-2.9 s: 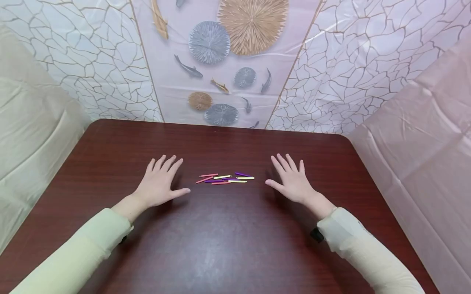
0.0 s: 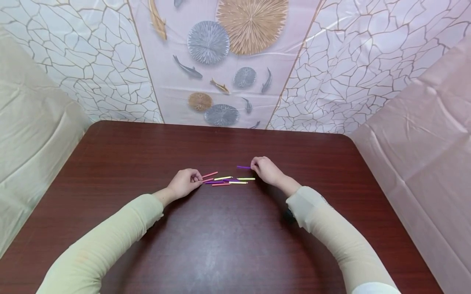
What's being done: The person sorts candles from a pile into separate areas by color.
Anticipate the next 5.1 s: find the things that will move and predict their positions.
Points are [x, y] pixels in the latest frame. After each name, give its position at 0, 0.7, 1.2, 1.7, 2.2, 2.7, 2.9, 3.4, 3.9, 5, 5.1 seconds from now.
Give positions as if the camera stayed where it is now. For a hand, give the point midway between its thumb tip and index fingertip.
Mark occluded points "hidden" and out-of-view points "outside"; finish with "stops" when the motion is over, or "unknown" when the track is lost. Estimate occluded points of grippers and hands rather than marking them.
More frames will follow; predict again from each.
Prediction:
purple candle: [244, 167] [243, 155] stops
pink candle: [208, 180] [208, 180] [208, 180] [208, 180] [208, 180] [206, 182] [206, 181] [207, 177] [208, 154] stops
left hand: [207, 182] [206, 183] [206, 184] [206, 184] [206, 184] [204, 183] [206, 183] [205, 178] [207, 156] stops
right hand: [257, 166] [255, 153] [255, 156] [257, 159] [256, 177] stops

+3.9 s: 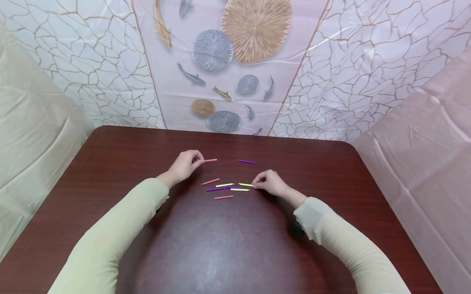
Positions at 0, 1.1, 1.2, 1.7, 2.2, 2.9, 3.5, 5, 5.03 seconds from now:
yellow candle: [246, 185] [246, 185] [246, 185] [247, 185] [246, 185] [246, 184] [246, 184] [267, 167] [267, 167]
left hand: [209, 161] [210, 161] [210, 161] [208, 156] [210, 169] [211, 183] stops
right hand: [257, 185] [257, 185] [257, 185] [258, 185] [257, 185] [257, 184] [257, 185] [277, 169] [277, 169]

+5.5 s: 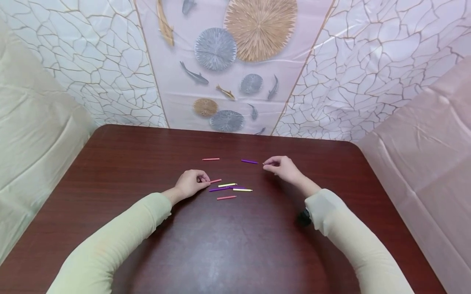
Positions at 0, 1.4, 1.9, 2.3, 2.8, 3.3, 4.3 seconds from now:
pink candle: [214, 180] [214, 180] [215, 162] [213, 163] stops
left hand: [215, 183] [214, 182] [214, 164] [213, 164] [212, 164] [217, 168] [219, 191]
right hand: [268, 166] [253, 188] stops

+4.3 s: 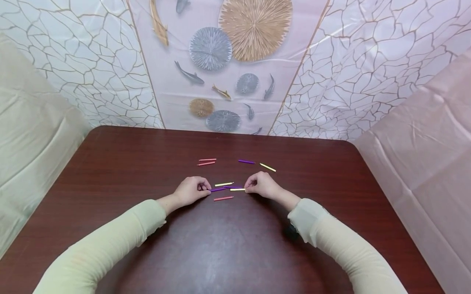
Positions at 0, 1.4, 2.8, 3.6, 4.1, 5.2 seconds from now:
yellow candle: [238, 189] [270, 169] hidden [271, 172] stops
purple candle: [217, 189] hidden [217, 190] [217, 190] [217, 191] [230, 172]
pink candle: [224, 198] [224, 198] [224, 198] [224, 198] [229, 200] [234, 200]
right hand: [250, 189] [281, 171] [256, 175] [236, 197] [241, 200] [246, 200]

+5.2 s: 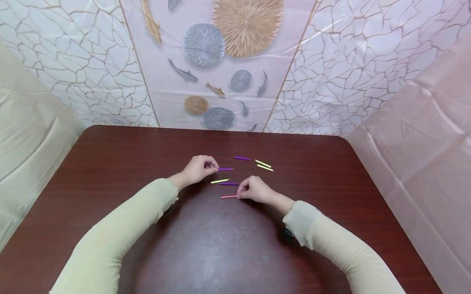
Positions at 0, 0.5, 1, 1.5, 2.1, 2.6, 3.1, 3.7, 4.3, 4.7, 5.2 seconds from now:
purple candle: [225, 169] [239, 160] [244, 163] [242, 163] [238, 162] stops
pink candle: [230, 197] [229, 198] [230, 199] [230, 199] [230, 199] [230, 198] [229, 198] [229, 197] [223, 172] [209, 164] [205, 164]
yellow candle: [220, 181] [220, 181] [220, 181] [220, 181] [220, 181] [222, 182] [219, 184] [216, 187] [211, 189] stops
left hand: [223, 169] [236, 161] [241, 163] [238, 161] [224, 175] [220, 185] [217, 186] [215, 187] [209, 190] stops
right hand: [242, 196] [242, 197] [243, 198] [243, 198] [242, 198] [243, 197] [242, 197] [242, 196] [235, 172] [222, 164] [217, 163]

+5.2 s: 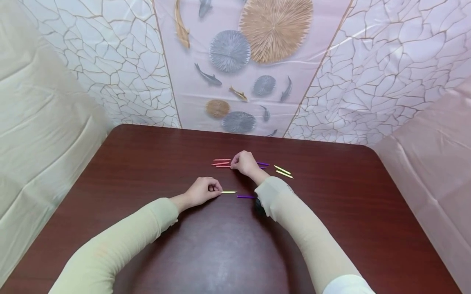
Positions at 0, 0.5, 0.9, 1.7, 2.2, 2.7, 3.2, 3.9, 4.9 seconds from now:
purple candle: [246, 197] [246, 197] [246, 197] [246, 197] [250, 196] [260, 173] [257, 170] stops
right hand: [236, 166] [237, 163] [254, 182] [260, 199] [261, 196] [272, 174] [268, 171] [269, 168] [273, 184]

